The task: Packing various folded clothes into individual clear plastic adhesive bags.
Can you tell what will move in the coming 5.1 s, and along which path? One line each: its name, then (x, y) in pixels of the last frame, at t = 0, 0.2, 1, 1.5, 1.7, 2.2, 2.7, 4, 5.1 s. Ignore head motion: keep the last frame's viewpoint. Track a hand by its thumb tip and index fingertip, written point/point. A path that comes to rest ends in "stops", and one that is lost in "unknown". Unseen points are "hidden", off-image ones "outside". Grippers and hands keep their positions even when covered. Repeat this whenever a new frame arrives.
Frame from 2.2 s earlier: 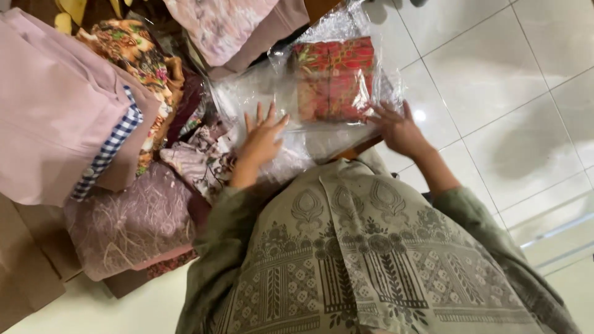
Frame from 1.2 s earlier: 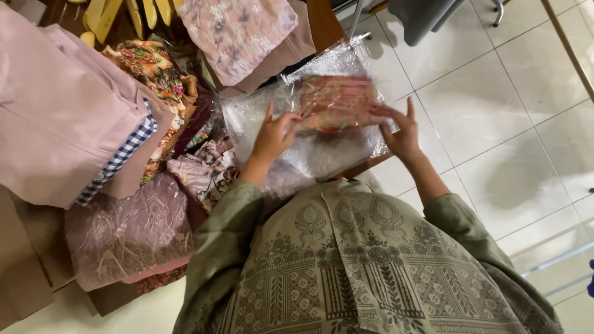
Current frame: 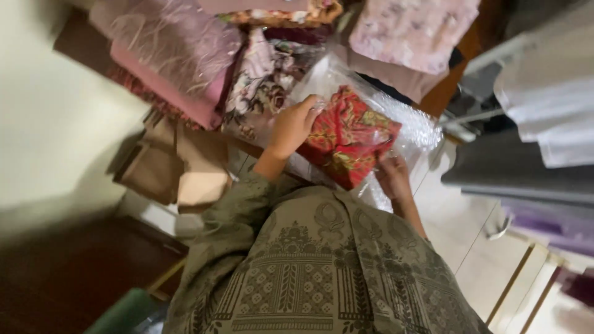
bagged red patterned garment: (349, 135) (312, 123) (220, 42) (213, 38) (212, 37) (215, 27) stops
pink floral garment: (413, 30) (413, 30) (413, 30) (413, 30) (413, 30) (413, 30) (413, 30) (445, 81) (414, 219)
left hand: (318, 110)/(320, 97) (266, 98)/(266, 87) (238, 38)/outside (236, 35)/outside (231, 36)/outside (300, 117)/(313, 86) (332, 160)/(348, 140) (427, 78)/(435, 83) (448, 171)/(444, 178)
right hand: (382, 158)/(385, 142) (345, 145)/(340, 141) (265, 68)/(259, 70) (264, 75)/(259, 69) (284, 78)/(281, 67) (346, 116)/(353, 103) (358, 161)/(376, 145) (440, 124)/(464, 107) (450, 260)/(454, 248)

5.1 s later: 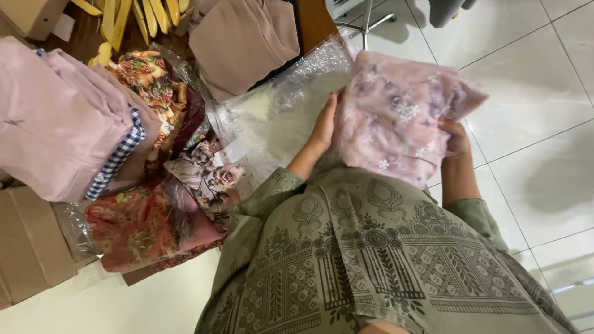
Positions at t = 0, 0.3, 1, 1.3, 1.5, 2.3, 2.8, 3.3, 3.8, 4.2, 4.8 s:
pink floral garment: (399, 116) (435, 91) (432, 88) (414, 92) (408, 95) (406, 95) (407, 83) (426, 85) (368, 107) (330, 101) (327, 75)
clear plastic bag: (278, 116) (287, 117) (245, 75) (235, 70) (230, 76) (234, 72) (241, 60) (223, 65) (238, 70) (223, 75) (213, 74)
left hand: (334, 95)/(349, 92) (327, 125)/(310, 106) (230, 71)/(261, 64) (252, 83)/(258, 73) (267, 91)/(252, 58) (309, 68)/(307, 39) (325, 75)/(322, 47) (327, 78)/(293, 50) (274, 84)/(271, 64) (255, 109)/(252, 71) (261, 120)/(246, 70)
right hand: (437, 125)/(429, 111) (467, 110)/(467, 78) (471, 105)/(474, 61) (455, 104)/(456, 66) (451, 107)/(447, 71) (439, 109)/(433, 78) (448, 94)/(450, 56) (467, 100)/(465, 62) (417, 85)/(389, 71) (368, 86)/(360, 74) (374, 78)/(360, 52)

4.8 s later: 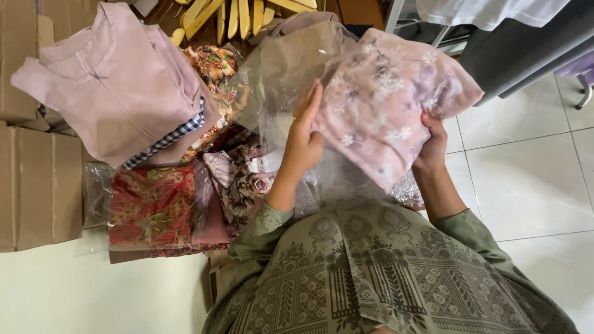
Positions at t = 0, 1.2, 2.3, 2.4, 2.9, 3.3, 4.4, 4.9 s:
pink floral garment: (390, 104) (399, 122) (382, 88) (385, 85) (381, 92) (386, 84) (368, 137) (367, 147)
clear plastic bag: (292, 79) (311, 86) (340, 75) (344, 70) (367, 83) (389, 103) (379, 150) (381, 150)
left hand: (314, 131)/(320, 83) (358, 116)/(392, 80) (424, 132)/(474, 132) (424, 141)/(471, 145) (429, 181)/(460, 209) (411, 180)/(428, 133) (306, 152)/(299, 139) (311, 171)/(305, 155)
right hand: (426, 119)/(415, 95) (407, 138)/(409, 117) (422, 119)/(427, 93) (405, 119)/(411, 94) (401, 82)/(389, 67) (422, 88)/(401, 77) (409, 148)/(388, 145) (394, 160)/(395, 165)

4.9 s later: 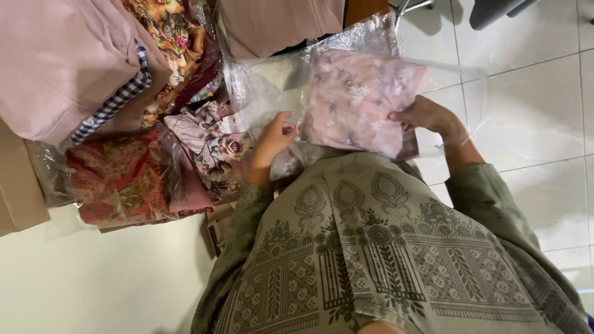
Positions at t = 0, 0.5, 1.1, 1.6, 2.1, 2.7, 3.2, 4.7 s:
pink floral garment: (360, 100) (345, 101) (358, 93) (362, 95) (352, 87) (353, 100) (347, 101) (368, 101)
clear plastic bag: (376, 102) (367, 104) (373, 89) (386, 89) (353, 76) (350, 86) (347, 81) (370, 82)
left hand: (298, 132)/(291, 113) (320, 119)/(301, 83) (376, 121)/(358, 76) (359, 111)/(347, 75) (308, 67)/(301, 37) (273, 88)/(275, 87) (269, 85)/(254, 73) (298, 112)/(298, 82)
right hand: (390, 114)/(391, 118) (419, 93)/(405, 90) (460, 75)/(466, 73) (439, 121)/(427, 116) (420, 84)/(419, 92) (445, 54)/(441, 48) (427, 58)/(445, 53) (438, 96)/(440, 78)

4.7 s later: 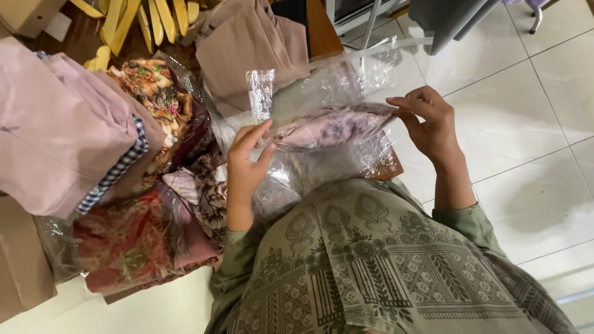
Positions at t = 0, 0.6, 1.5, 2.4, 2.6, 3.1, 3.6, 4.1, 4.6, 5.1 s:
pink floral garment: (334, 127) (339, 132) (339, 138) (268, 163) (186, 158) (86, 261) (129, 228) (134, 229) (123, 225) (123, 225)
clear plastic bag: (332, 111) (336, 119) (339, 136) (268, 163) (186, 158) (86, 261) (129, 228) (134, 229) (123, 225) (123, 225)
left hand: (274, 145)/(269, 120) (278, 150)/(266, 125) (306, 168)/(298, 133) (239, 167)/(238, 175) (158, 180)/(156, 175) (36, 289)/(38, 289) (97, 216)/(85, 225) (101, 224)/(82, 219) (185, 188)/(174, 171) (315, 163)/(292, 134)
right hand: (395, 115)/(391, 100) (406, 105)/(404, 91) (373, 152)/(366, 108) (310, 120)/(310, 112) (228, 103)/(230, 89) (164, 190)/(176, 188) (170, 198)/(175, 193) (171, 198)/(176, 190) (249, 150)/(246, 142) (333, 140)/(339, 111)

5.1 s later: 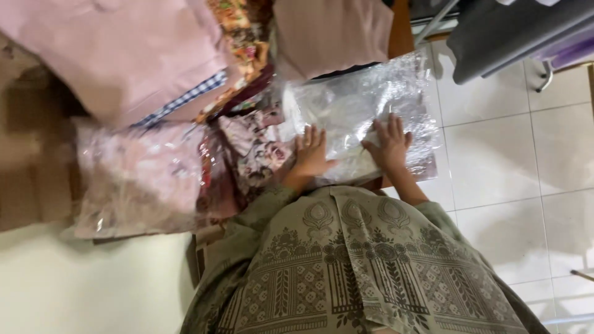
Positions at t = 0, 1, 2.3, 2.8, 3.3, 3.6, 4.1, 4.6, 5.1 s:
plain taupe garment: (332, 35) (332, 35) (320, 26) (324, 40) (501, 66) (507, 129) (513, 147) (434, 119) (450, 120)
clear plastic bag: (357, 125) (357, 125) (357, 125) (357, 125) (357, 125) (355, 103) (349, 101) (351, 100) (357, 98)
left hand: (337, 162)/(323, 127) (316, 144)/(321, 122) (319, 147)/(321, 122) (320, 147)/(321, 123) (289, 109)/(304, 78) (410, 123)/(390, 84) (371, 120)/(371, 103) (369, 121)/(370, 100) (380, 109)/(379, 94)
right hand: (361, 146)/(377, 119) (396, 50)/(399, 43) (329, 25)/(338, 0) (336, 38)/(335, 30) (509, 88)/(502, 63) (526, 154)/(526, 125) (537, 175)/(531, 149) (450, 145)/(450, 126) (467, 144)/(471, 119)

